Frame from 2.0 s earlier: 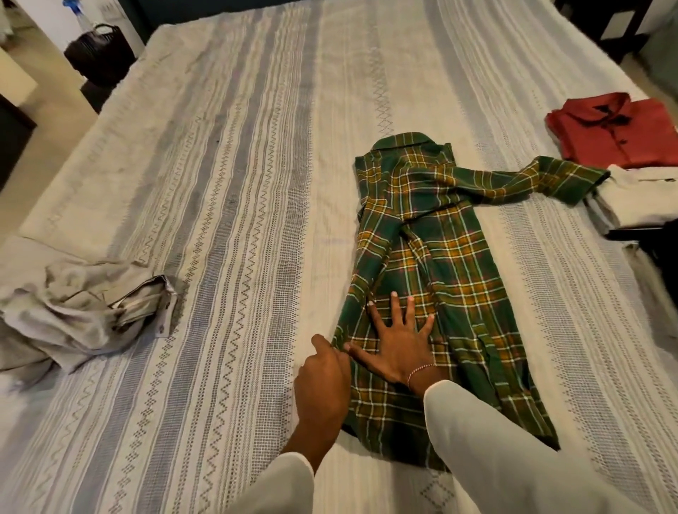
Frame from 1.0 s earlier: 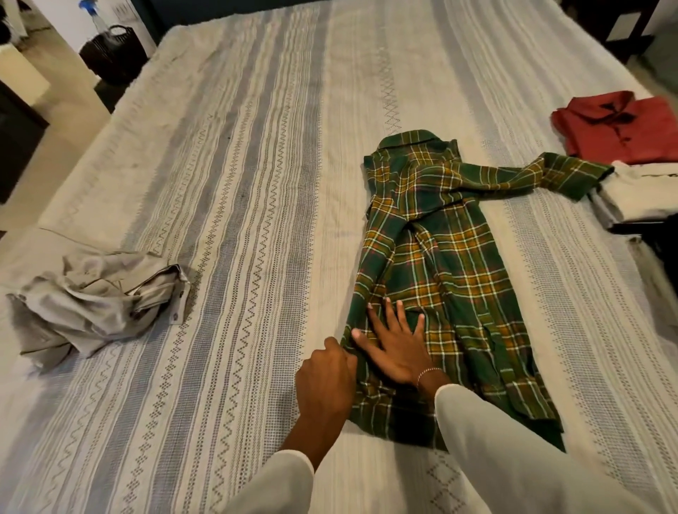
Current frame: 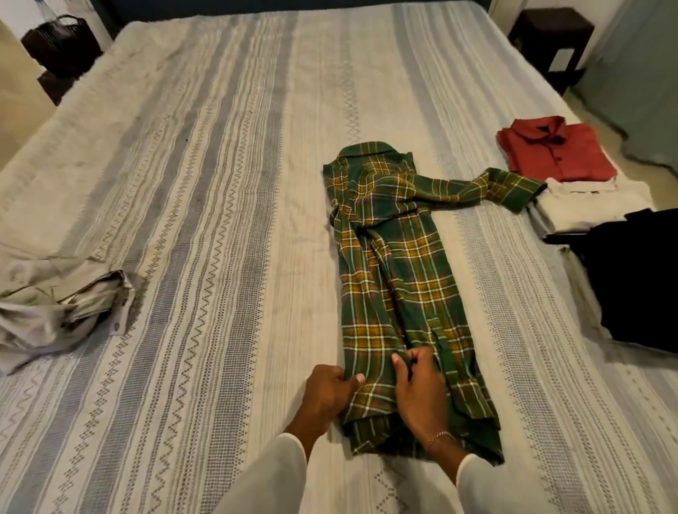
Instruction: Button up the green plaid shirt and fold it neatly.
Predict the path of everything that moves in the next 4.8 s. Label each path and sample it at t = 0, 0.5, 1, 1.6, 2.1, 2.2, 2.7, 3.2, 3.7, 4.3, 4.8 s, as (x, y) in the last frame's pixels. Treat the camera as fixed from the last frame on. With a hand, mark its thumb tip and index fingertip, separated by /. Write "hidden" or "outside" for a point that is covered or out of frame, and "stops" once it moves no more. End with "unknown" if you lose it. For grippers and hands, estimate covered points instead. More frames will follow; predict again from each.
green plaid shirt: (400, 284) (391, 278) (392, 272) (389, 263) (390, 261) (390, 260) (390, 260) (387, 260) (392, 273) (395, 285) (396, 288)
left hand: (365, 374)/(356, 384) (347, 378)/(339, 404) (348, 358)/(333, 402) (340, 269)/(335, 247) (338, 272)/(334, 251) (339, 272)/(334, 251) (344, 275)/(335, 253) (344, 275)/(340, 254) (347, 289)/(331, 264) (342, 339)/(334, 343) (375, 395)/(360, 392)
right hand: (396, 355)/(402, 359) (371, 271)/(369, 267) (346, 268)/(361, 274) (348, 248)/(343, 264) (339, 255)/(341, 260) (346, 250)/(348, 255) (361, 246)/(366, 259) (367, 235)/(379, 226) (365, 292)/(370, 298) (368, 335)/(383, 346) (403, 366)/(410, 370)

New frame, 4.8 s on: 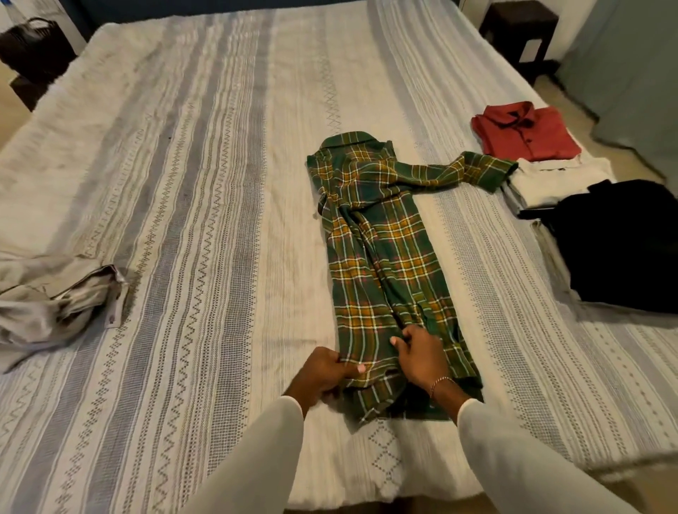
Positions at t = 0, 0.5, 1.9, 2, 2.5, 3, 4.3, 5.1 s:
green plaid shirt: (381, 265) (382, 264) (372, 224) (375, 219) (387, 204) (387, 227) (382, 246) (384, 264)
left hand: (367, 365)/(353, 366) (352, 431)/(340, 417) (365, 189)/(356, 174) (366, 188)/(357, 173) (389, 176)/(382, 173) (389, 224)/(393, 240) (334, 254)/(337, 256) (371, 331)/(337, 342)
right hand: (392, 337)/(399, 341) (365, 394)/(384, 368) (481, 169)/(493, 166) (474, 152)/(485, 153) (449, 116)/(446, 110) (402, 219)/(401, 225) (424, 267)/(420, 271) (421, 336)/(455, 348)

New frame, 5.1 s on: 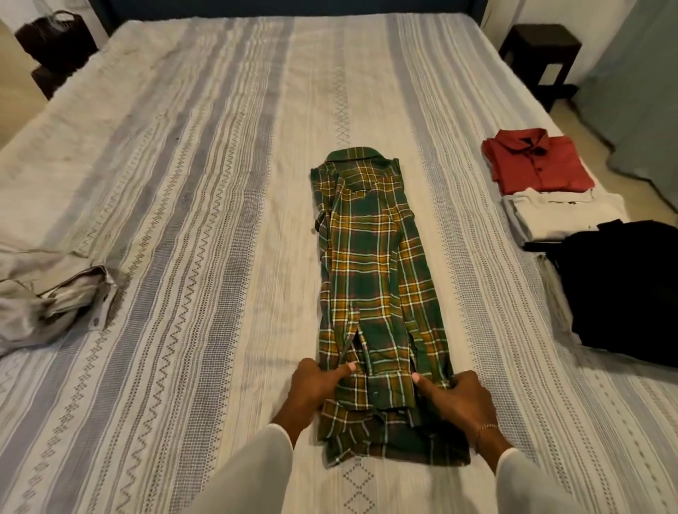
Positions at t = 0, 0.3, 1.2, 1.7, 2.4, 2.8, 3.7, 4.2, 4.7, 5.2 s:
green plaid shirt: (377, 288) (377, 292) (386, 277) (376, 272) (378, 300) (383, 282) (367, 257) (366, 255) (369, 255) (374, 247)
left hand: (356, 360)/(322, 366) (361, 384)/(341, 386) (334, 305)/(352, 315) (332, 331)/(319, 337) (326, 382)/(311, 375) (329, 347)/(321, 340) (367, 274)/(357, 251) (373, 310)/(356, 264) (341, 289)/(333, 280) (329, 211)/(322, 228)
right hand: (408, 370)/(444, 384) (415, 400)/(423, 403) (462, 295)/(442, 296) (439, 342)/(449, 345) (445, 381)/(459, 356) (447, 365)/(447, 348) (381, 278)/(386, 254) (377, 297)/(385, 260) (409, 309)/(410, 280) (419, 215)/(430, 222)

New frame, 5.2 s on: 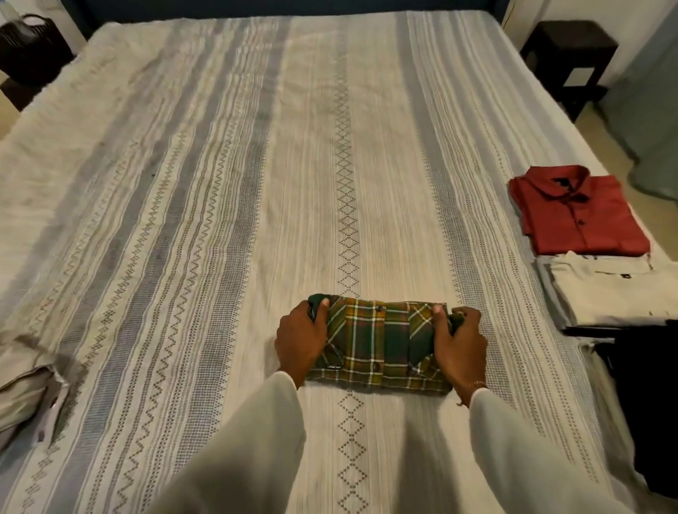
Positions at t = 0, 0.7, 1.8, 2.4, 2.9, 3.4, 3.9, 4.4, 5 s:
green plaid shirt: (381, 344) (376, 342) (379, 345) (418, 318) (450, 377) (461, 370) (453, 361) (464, 354) (608, 228)
left hand: (325, 297)/(318, 309) (362, 327)/(359, 302) (342, 312)/(322, 325) (362, 252)/(380, 273) (367, 351)/(374, 363) (400, 325)/(400, 333) (398, 312)/(375, 320) (405, 301)/(394, 312) (548, 182)/(529, 206)
right hand: (439, 306)/(452, 311) (387, 339)/(399, 310) (350, 330)/(372, 315) (453, 308)/(446, 298) (509, 374)/(524, 351) (526, 363)/(533, 367) (514, 355)/(529, 360) (538, 336)/(521, 344) outside/(671, 217)

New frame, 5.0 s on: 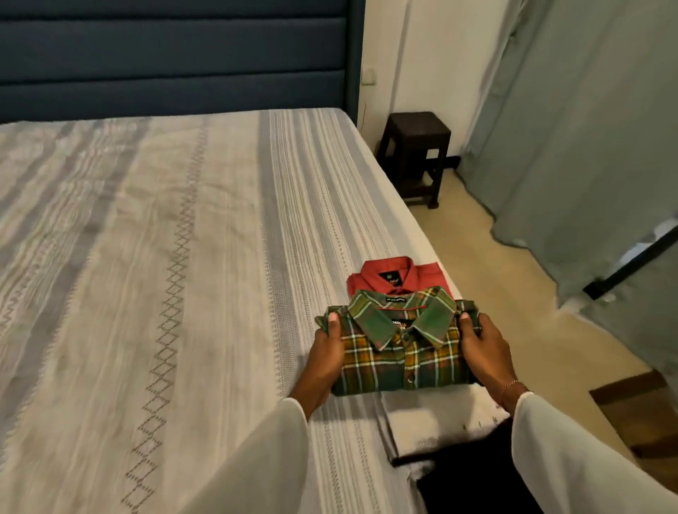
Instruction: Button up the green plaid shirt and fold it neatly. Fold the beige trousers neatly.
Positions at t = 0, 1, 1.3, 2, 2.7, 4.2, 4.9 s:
green plaid shirt: (403, 344) (408, 316) (400, 345) stops
left hand: (333, 307)/(340, 320) (355, 314)/(338, 318) (308, 363)/(293, 323) outside unknown
right hand: (465, 314)/(461, 318) (456, 303)/(472, 291) (341, 339)/(343, 314) outside outside unknown

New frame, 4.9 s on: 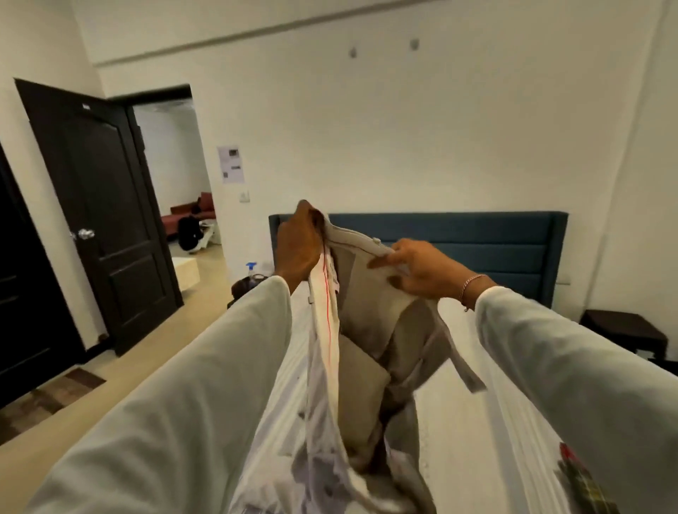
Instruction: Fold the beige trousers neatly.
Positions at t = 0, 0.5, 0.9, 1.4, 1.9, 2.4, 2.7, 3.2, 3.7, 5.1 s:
beige trousers: (371, 371) (406, 375) (444, 362) (477, 354) (461, 348) (435, 374) (472, 393) (466, 402) (468, 410) (477, 439)
left hand: (313, 215)/(314, 218) (395, 305)/(409, 294) (396, 453)/(390, 400) (405, 301)/(404, 309) (430, 215)/(432, 224) (433, 248)/(432, 273) (428, 284)/(438, 275) (447, 294)/(454, 287) (449, 310)/(467, 297) (473, 312)/(470, 330)
right hand: (389, 278)/(369, 264) (440, 233)/(446, 241) (453, 209)/(468, 211) (521, 227)/(546, 225) (519, 250)/(548, 232) (449, 287)/(442, 268) (467, 302)/(457, 284) (471, 315)/(465, 297) (474, 313)/(483, 305) (469, 339)/(488, 335)

